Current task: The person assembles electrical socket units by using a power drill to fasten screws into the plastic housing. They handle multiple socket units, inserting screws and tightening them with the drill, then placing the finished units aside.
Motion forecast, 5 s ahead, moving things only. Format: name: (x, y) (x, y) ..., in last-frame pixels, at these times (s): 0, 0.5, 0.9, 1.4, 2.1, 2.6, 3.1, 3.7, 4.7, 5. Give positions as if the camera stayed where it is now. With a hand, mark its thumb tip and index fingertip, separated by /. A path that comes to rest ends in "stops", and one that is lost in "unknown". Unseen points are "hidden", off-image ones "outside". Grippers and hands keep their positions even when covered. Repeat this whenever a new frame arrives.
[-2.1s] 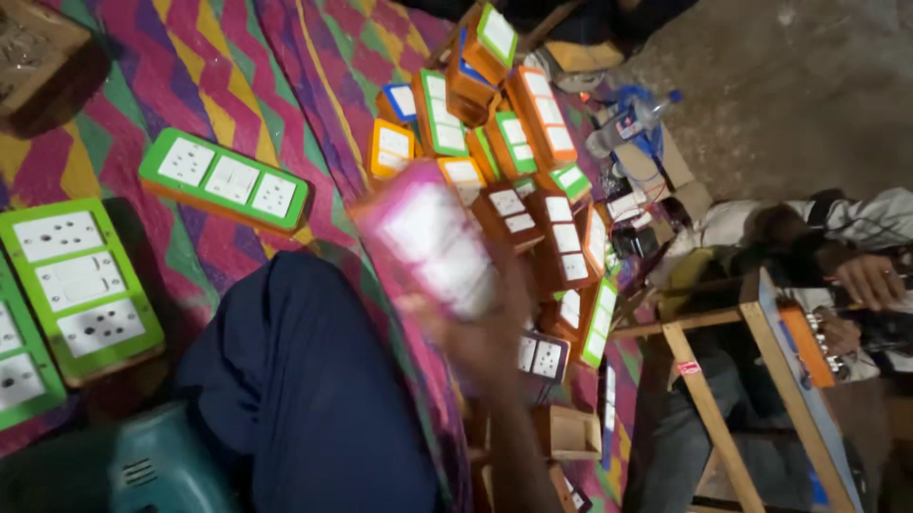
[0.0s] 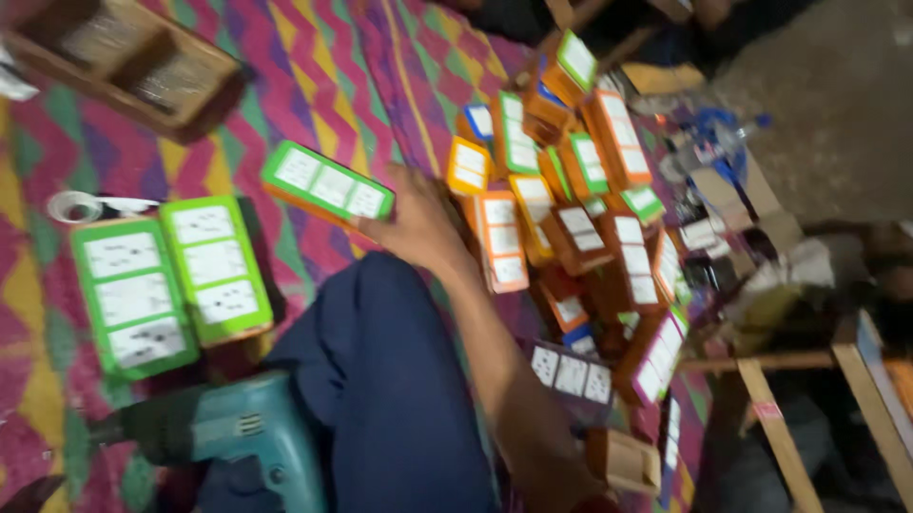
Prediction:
green socket faceplate: (330, 185) (245, 129) outside outside outside outside outside outside outside outside
wooden socket housing: (322, 201) (249, 144) outside outside stops
teal power drill: (235, 427) (235, 427) (235, 427) (235, 427) (243, 401) (211, 419) (250, 374) (133, 394) (120, 394) (111, 403)
right hand: (364, 221)/(391, 168) (270, 181)/(285, 127) (27, 450)/outside (44, 419)/outside (287, 429)/(314, 399) (245, 444)/(248, 394) (305, 409)/(280, 360) (216, 427)/(182, 403) (206, 435)/(172, 404) (193, 448)/(167, 414)

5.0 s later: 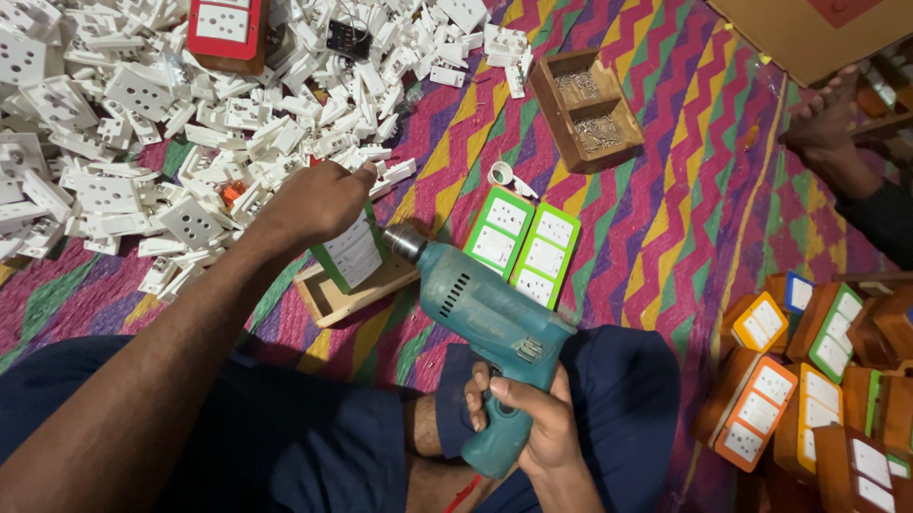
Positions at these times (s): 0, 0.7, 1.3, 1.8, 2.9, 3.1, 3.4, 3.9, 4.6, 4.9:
green socket faceplate: (345, 242) (343, 245) (349, 244) (349, 246) (348, 252) (350, 254) (352, 251) (360, 255) stops
teal power drill: (494, 316) (483, 323) (493, 325) (493, 331) (464, 346) (462, 352) (414, 385) (407, 395) (403, 406) (426, 385)
left hand: (369, 167)/(342, 195) (368, 170)/(352, 193) (381, 176)/(371, 196) (370, 180)/(339, 202) (370, 171)/(330, 206) (374, 179)/(339, 223) (363, 179)/(332, 222) (360, 188)/(327, 224) (356, 194)/(328, 221) (385, 179)/(349, 225)
right hand: (498, 382)/(486, 343) (477, 393)/(479, 349) (493, 397)/(484, 353) (492, 402)/(485, 351) (469, 419)/(465, 367) (463, 422)/(465, 384) (432, 448)/(461, 377) (423, 456)/(456, 389) (421, 447)/(450, 384) (446, 450)/(473, 378)

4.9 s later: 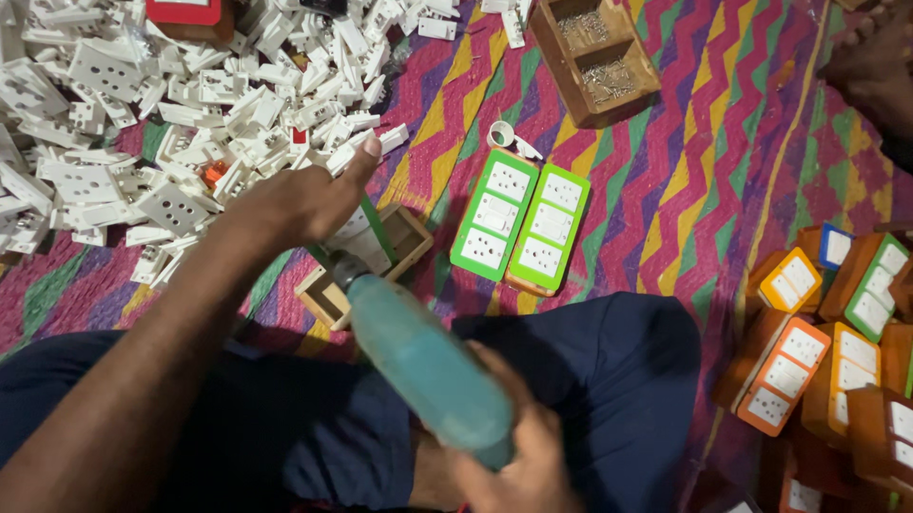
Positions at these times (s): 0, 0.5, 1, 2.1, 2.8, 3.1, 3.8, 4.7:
green socket faceplate: (352, 234) (346, 240) (330, 233) (447, 279) (408, 286) (409, 288) (404, 306) (406, 297)
teal power drill: (428, 363) (491, 335) (539, 345) (561, 369) stops
two-compartment wooden screw tray: (595, 57) (595, 57) (595, 57) (595, 57) (602, 49) (654, 134) (659, 217) (659, 217)
left hand: (370, 144)/(341, 198) (388, 157)/(366, 199) (366, 179)/(345, 204) (451, 245)/(445, 247) (435, 264)/(425, 252) (426, 276)/(415, 267) (423, 293)/(412, 283) (446, 271)/(431, 262)
right hand: (451, 429)/(475, 355) (495, 402)/(505, 354) (545, 397)/(543, 348) (488, 281)/(489, 271) (584, 124)/(604, 99) (576, 137)/(606, 137) (628, 232)/(626, 228) (638, 200)/(638, 195)

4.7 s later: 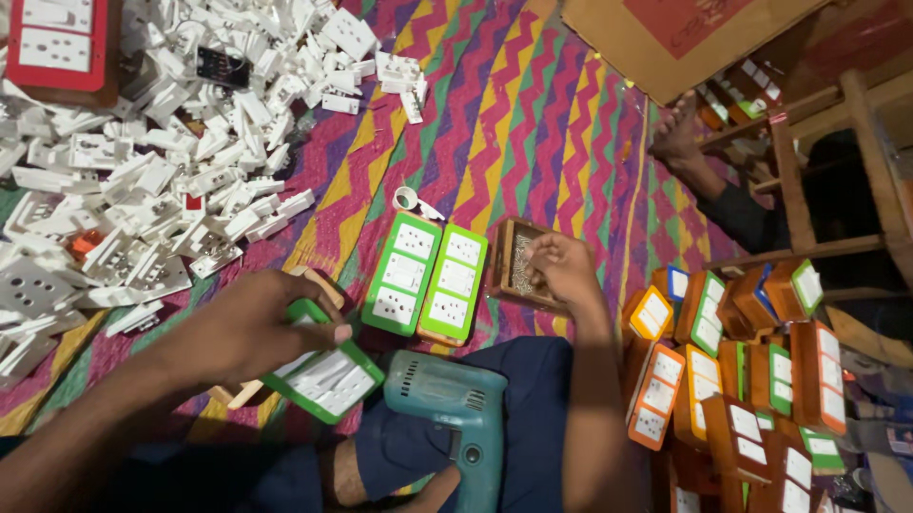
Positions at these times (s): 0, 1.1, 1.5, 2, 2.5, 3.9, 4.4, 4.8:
green socket faceplate: (314, 365) (332, 397) (330, 397) (338, 382) (358, 376) (207, 256) (341, 344) (352, 343)
left hand: (354, 335)/(339, 327) (363, 343)/(354, 355) (348, 340)/(334, 352) (351, 340)/(339, 333) (361, 343)/(300, 320) (289, 278)/(348, 272) (373, 345)/(406, 384) (377, 346)/(405, 383)
right hand: (525, 255)/(525, 251) (356, 394)/(366, 385) (355, 392)/(362, 361) (361, 373)/(379, 369) (456, 324)/(450, 310) (575, 254)/(581, 246) (413, 358)/(419, 347) (410, 363)/(413, 352)

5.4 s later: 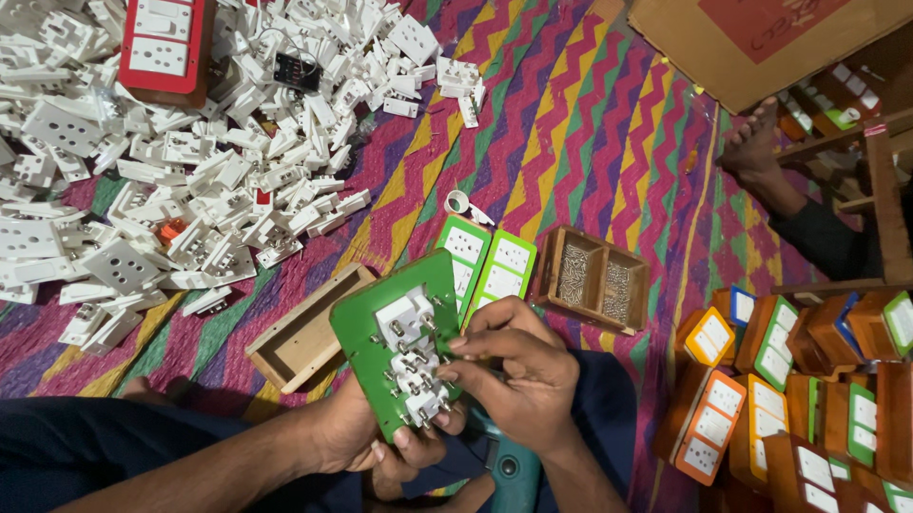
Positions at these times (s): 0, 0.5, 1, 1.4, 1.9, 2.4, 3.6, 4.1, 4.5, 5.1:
green socket faceplate: (402, 348) (407, 353) (409, 354) (411, 358) (412, 358) (412, 357) (406, 352) (418, 341) (434, 351) (426, 360)
left hand: (426, 343)/(438, 411) (429, 349)/(436, 416) (436, 353)/(438, 414) (433, 349)/(440, 416) (431, 346)/(435, 426) (434, 352)/(449, 411) (435, 350)/(445, 413) (409, 300)/(435, 355) (442, 331)/(372, 291) (435, 345)/(367, 288)
right hand: (446, 369)/(456, 350) (449, 377)/(458, 362) (448, 379)/(459, 362) (453, 375)/(459, 366) (447, 386)/(462, 366) (445, 395)/(461, 363) (547, 423)/(461, 364) (590, 280)/(556, 286) (608, 298)/(606, 283) (618, 294)/(612, 289)

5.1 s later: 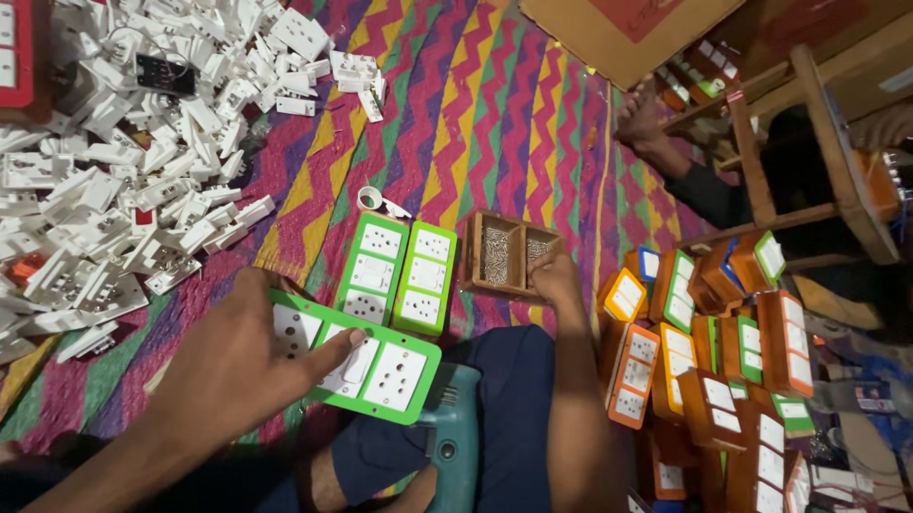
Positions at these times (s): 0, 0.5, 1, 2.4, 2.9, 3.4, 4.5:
green socket faceplate: (347, 359) (369, 352) (356, 336) (314, 321) stops
left hand: (353, 343)/(274, 296) (362, 329)/(293, 277) (350, 314)/(275, 263) (313, 317)/(230, 271) (317, 316)/(228, 277) (319, 312)/(229, 267) (303, 303)/(238, 260)
right hand: (540, 268)/(534, 265) (493, 258)/(501, 246) (487, 224)/(493, 217) (526, 227)/(526, 218) (503, 260)/(498, 256) (494, 248)/(494, 244) (357, 315)/(354, 306)

